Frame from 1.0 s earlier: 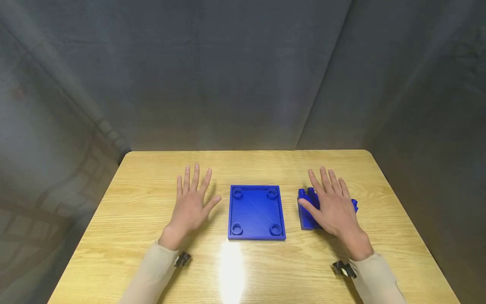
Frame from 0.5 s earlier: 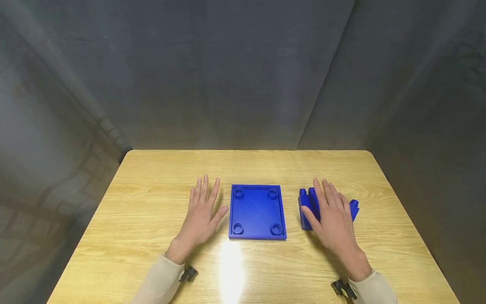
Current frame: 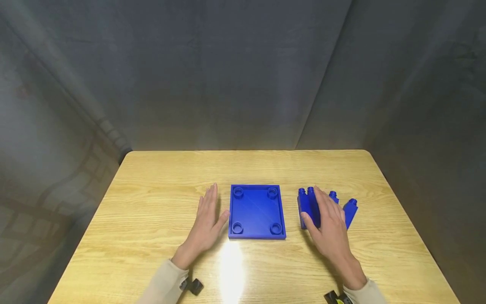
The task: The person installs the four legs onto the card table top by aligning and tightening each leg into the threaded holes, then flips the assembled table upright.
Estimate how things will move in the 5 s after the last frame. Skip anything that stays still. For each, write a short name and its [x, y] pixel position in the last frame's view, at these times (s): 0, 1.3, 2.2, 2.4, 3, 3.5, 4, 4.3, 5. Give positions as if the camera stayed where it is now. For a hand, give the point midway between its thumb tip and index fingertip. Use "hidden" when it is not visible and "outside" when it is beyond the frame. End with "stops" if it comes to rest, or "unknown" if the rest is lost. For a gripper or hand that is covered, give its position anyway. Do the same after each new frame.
left hand: [222, 199] [238, 219] [238, 221] unknown
right hand: [313, 202] [304, 219] [301, 219] [300, 219] [300, 219] [301, 218] [304, 217] [309, 215] [318, 212]

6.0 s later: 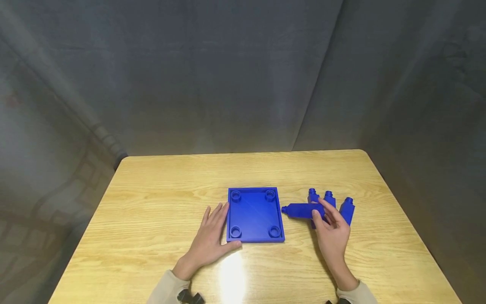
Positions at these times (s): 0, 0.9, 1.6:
blue table leg: [304, 211] [284, 180] [254, 178]
right hand: [322, 207] [301, 170] [265, 166]

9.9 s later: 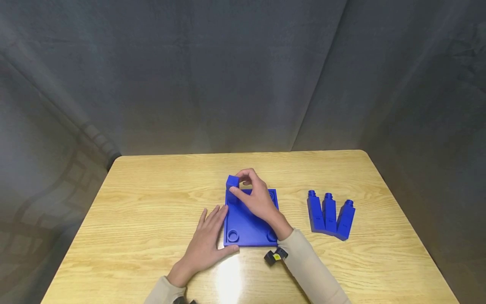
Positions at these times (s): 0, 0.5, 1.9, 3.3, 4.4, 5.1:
right hand: [235, 183] [234, 177] [233, 178] [234, 182] [241, 173] [263, 178]

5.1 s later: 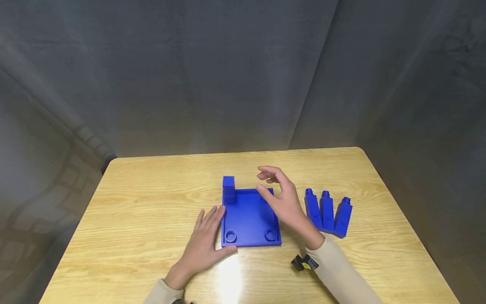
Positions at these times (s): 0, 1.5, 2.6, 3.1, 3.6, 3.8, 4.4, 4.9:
right hand: [260, 178] [316, 210] [316, 214] [319, 213] [316, 215] [313, 216] stops

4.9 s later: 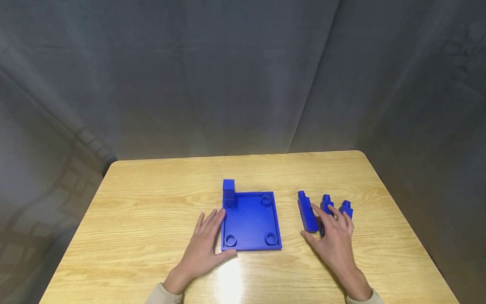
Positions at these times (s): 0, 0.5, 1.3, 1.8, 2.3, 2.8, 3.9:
blue table leg: [307, 212] [307, 209] [314, 211] [315, 214] [307, 213] [298, 195] [274, 186]
right hand: [311, 222] [317, 219] [334, 213] [334, 214] [327, 209] [313, 189] [284, 171]

